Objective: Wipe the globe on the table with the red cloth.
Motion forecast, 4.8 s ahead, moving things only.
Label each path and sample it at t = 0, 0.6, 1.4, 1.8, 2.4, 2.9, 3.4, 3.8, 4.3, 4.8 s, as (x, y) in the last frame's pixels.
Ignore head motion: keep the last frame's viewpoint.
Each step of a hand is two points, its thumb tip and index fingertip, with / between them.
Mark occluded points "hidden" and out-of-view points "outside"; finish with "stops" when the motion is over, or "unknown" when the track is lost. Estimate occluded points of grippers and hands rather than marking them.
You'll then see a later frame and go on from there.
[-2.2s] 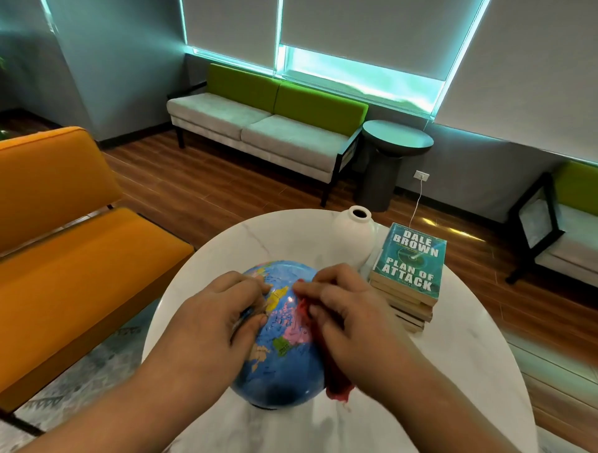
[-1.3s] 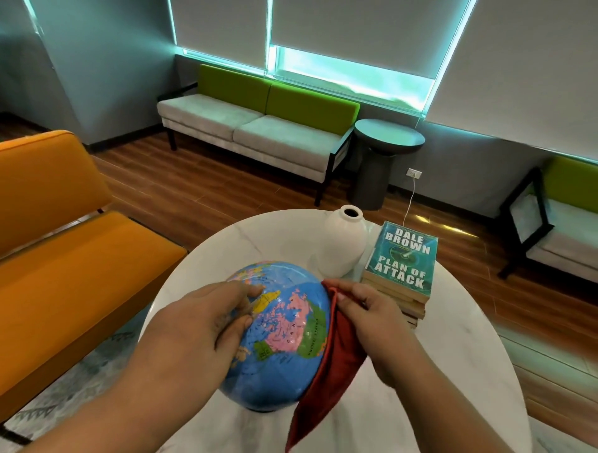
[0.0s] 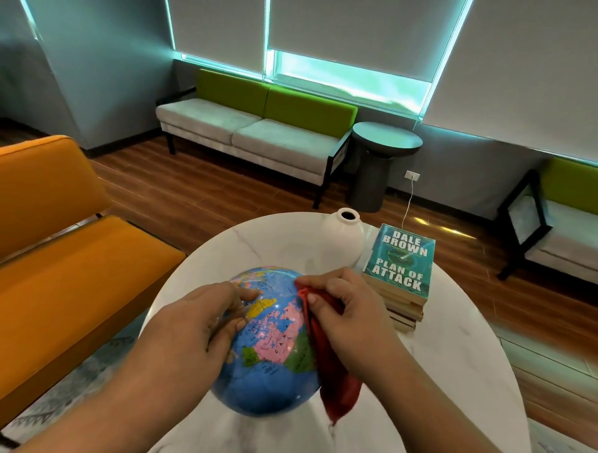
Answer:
red cloth: (333, 366) (324, 374) (277, 339) (326, 372) (315, 372) (340, 368) (342, 364) (337, 357) (295, 338) (306, 375)
left hand: (244, 323)/(258, 315) (245, 324)/(250, 326) (241, 323)/(250, 314) (241, 322)/(245, 320) (245, 323)/(248, 313) (245, 321)/(263, 308) (248, 321)/(267, 309) (251, 320)/(270, 310) (252, 322)/(269, 311) (249, 323)/(255, 324)
right hand: (309, 289)/(294, 276) (294, 288)/(283, 266) (283, 328)/(260, 303) (311, 289)/(289, 278) (307, 309)/(286, 291) (334, 301)/(316, 292) (330, 290)/(314, 281) (319, 287)/(306, 274) (282, 314)/(265, 298) (279, 328)/(250, 315)

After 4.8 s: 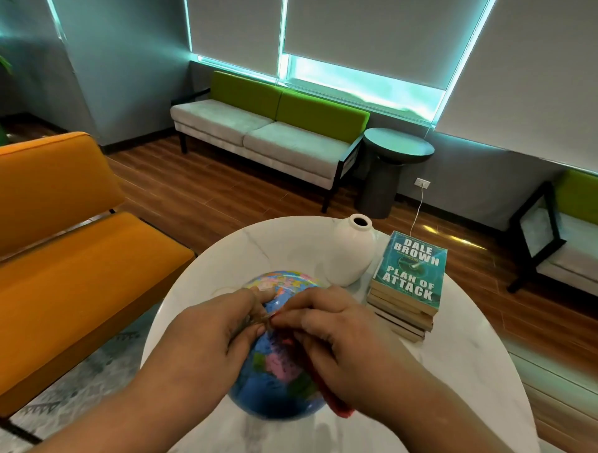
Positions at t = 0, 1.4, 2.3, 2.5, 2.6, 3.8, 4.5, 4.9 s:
blue world globe: (278, 349) (278, 345) (284, 345) (288, 346) (291, 346) (277, 346) (272, 347) (272, 349)
red cloth: (320, 381) (327, 371) (345, 364) (352, 378) (354, 377) (324, 376) (311, 415) (312, 378)
left hand: (265, 326)/(272, 327) (259, 319)/(261, 316) (257, 322)/(261, 314) (261, 322)/(272, 311) (262, 324)/(276, 310) (260, 318)/(264, 319) (258, 325)/(263, 315) (262, 323)/(265, 323)
right hand: (295, 332)/(266, 318) (314, 306)/(295, 294) (335, 316)/(320, 302) (344, 307)/(330, 295) (343, 307)/(329, 297) (311, 317)/(285, 298) (280, 356)/(254, 347) (291, 329)/(267, 317)

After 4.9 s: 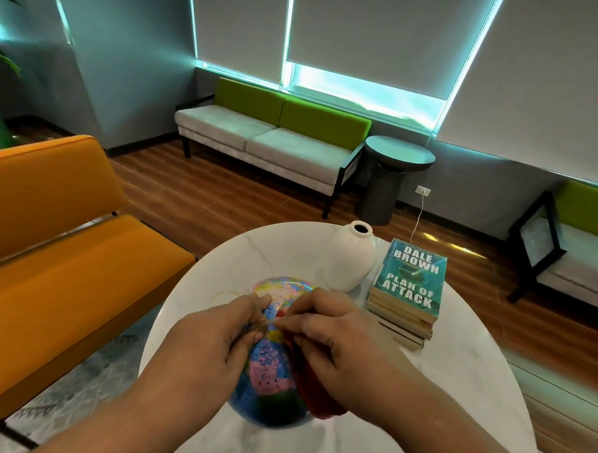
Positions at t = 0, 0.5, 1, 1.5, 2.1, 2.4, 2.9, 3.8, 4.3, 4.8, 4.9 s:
red cloth: (312, 383) (325, 371) (322, 372) (327, 374) (307, 388) (284, 375) (311, 385) (333, 367) (318, 381) (312, 366) (302, 365)
left hand: (264, 327)/(267, 327) (265, 330)/(283, 322) (265, 333)/(285, 322) (262, 328)/(285, 310) (263, 326)/(275, 313) (262, 330)/(273, 310) (263, 331)/(275, 316) (261, 329)/(281, 317) (267, 329)/(278, 317) (264, 325)/(274, 314) (268, 327)/(282, 316)
right hand: (292, 333)/(268, 321) (305, 317)/(280, 306) (302, 322)/(278, 310) (308, 314)/(289, 302) (290, 341)/(269, 325) (281, 359)/(254, 349) (297, 337)/(272, 326) (316, 303)/(299, 293) (294, 328)/(274, 309) (291, 319)/(301, 260) (281, 327)/(285, 268)

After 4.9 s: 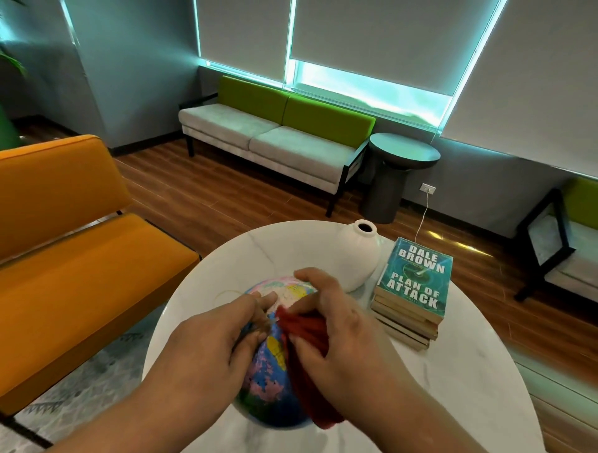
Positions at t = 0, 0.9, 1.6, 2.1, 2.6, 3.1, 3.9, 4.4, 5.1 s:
blue world globe: (275, 354) (286, 355) (287, 353) (294, 355) (289, 352) (285, 353) (278, 353) (277, 351) (280, 355)
red cloth: (305, 369) (345, 364) (348, 368) (357, 377) (353, 362) (346, 364) (313, 377) (269, 339) (328, 379)
left hand: (270, 329)/(284, 318) (267, 336)/(288, 324) (265, 328)/(270, 317) (269, 336)/(274, 332) (269, 332)/(273, 326) unknown
right hand: (283, 329)/(287, 269) (327, 297)/(314, 286) (341, 301)/(334, 292) (346, 313)/(333, 309) (335, 290)/(322, 282) (331, 295)/(325, 285) (301, 326)/(284, 304) (278, 367)/(253, 350) (312, 310)/(288, 300)

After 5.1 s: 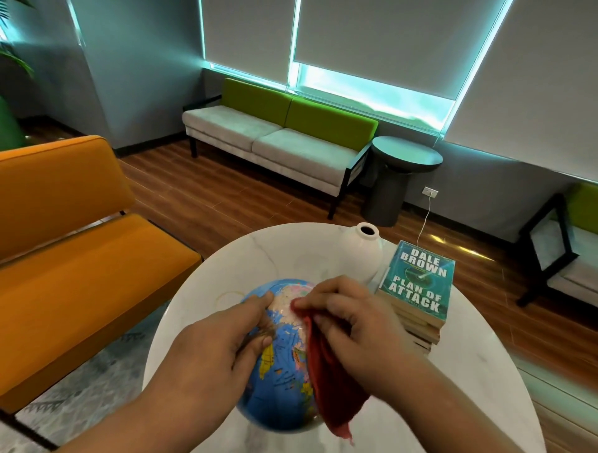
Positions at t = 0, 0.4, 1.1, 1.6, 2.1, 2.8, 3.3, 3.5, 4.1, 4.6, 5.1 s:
red cloth: (330, 380) (323, 382) (352, 359) (342, 369) (306, 373) (310, 372) (348, 369) (307, 382) (337, 370) (347, 364) (331, 360)
left hand: (274, 335)/(284, 325) (274, 337)/(288, 317) (270, 338)/(285, 318) (271, 339)/(291, 310) (270, 343)/(291, 322) (267, 331)/(270, 323) (266, 333)/(273, 324) (270, 333)/(273, 328) (271, 335)/(286, 320) (271, 338)/(290, 306) (271, 339)/(291, 315)
right hand: (314, 311)/(291, 301) (303, 316)/(279, 309) (334, 283)/(313, 278) (314, 294)/(295, 284) (294, 351)/(279, 292) (294, 340)/(290, 300) (342, 309)/(330, 301) (304, 347)/(284, 334) (318, 302)/(299, 293) (325, 293)/(307, 284) (300, 310)/(299, 251)

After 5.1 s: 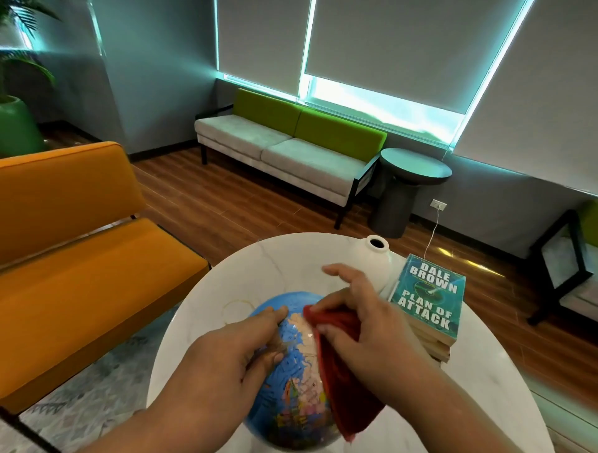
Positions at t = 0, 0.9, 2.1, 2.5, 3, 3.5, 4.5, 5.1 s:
blue world globe: (294, 373) (310, 376) (296, 370) (299, 371) (295, 373) (298, 372) (298, 370) (290, 374)
red cloth: (343, 377) (371, 394) (313, 400) (340, 390) (332, 399) (344, 390) (349, 387) (333, 393)
left hand: (281, 352)/(303, 329) (284, 355)/(306, 324) (286, 348)/(306, 316) (286, 350)/(306, 318) (293, 349)/(310, 314) (296, 348)/(299, 342) (284, 351)/(286, 341) (285, 356)/(289, 336)
right hand: (311, 324)/(313, 265) (358, 329)/(367, 307) (312, 356)/(296, 338) (331, 334)/(314, 320) (313, 330)/(291, 323) (335, 308)/(319, 301) (342, 319)/(326, 309) (300, 329)/(276, 320)

